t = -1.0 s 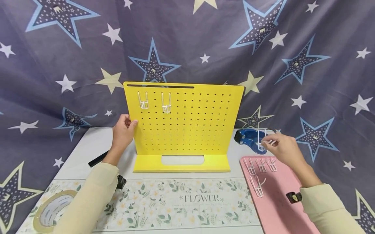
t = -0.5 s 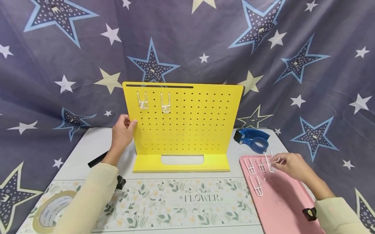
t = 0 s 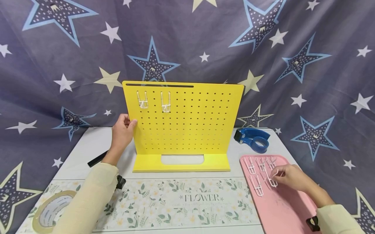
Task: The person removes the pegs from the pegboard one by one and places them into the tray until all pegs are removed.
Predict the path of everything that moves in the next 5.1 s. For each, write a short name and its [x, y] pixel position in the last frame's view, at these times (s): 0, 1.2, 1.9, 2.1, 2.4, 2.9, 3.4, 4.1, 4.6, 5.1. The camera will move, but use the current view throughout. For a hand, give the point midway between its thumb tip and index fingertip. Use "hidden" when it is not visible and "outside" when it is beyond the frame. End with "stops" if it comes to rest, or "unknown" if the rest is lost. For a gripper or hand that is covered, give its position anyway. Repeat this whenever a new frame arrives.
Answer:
right hand: [268, 177] [269, 181] [260, 145] [250, 138] [231, 129] [196, 118] [171, 108] [163, 104] stops

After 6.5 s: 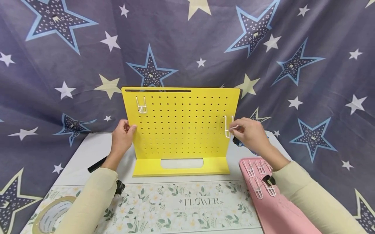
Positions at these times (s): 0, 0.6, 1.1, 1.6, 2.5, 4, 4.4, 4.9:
white wire peg hook: [229, 129] [258, 142] [275, 156] [285, 177] [281, 187] stops
right hand: [226, 130] [256, 141] [273, 155] [280, 175] [276, 185] [245, 139] [217, 131] [179, 122]

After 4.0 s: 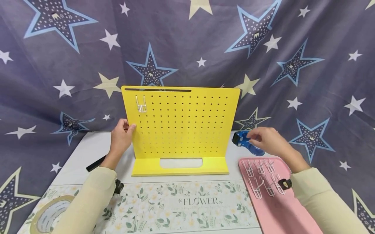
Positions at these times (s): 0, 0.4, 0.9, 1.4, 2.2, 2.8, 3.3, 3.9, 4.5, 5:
white wire peg hook: [141, 107] [141, 107] [141, 107] [141, 107] [141, 105] [141, 106] [147, 108] [178, 114] [214, 122] [240, 135]
right hand: [244, 140] [217, 131] [179, 121] [147, 111] [139, 106] [139, 105] [145, 107] [176, 115] [211, 122] [238, 134]

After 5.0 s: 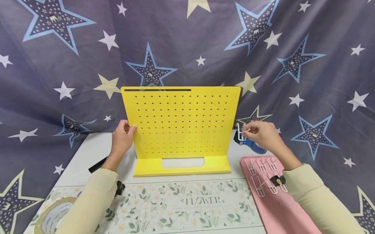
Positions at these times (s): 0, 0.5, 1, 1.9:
white wire peg hook: [241, 134] [272, 139] [288, 154] [292, 180]
right hand: [239, 133] [267, 139] [284, 153] [286, 178]

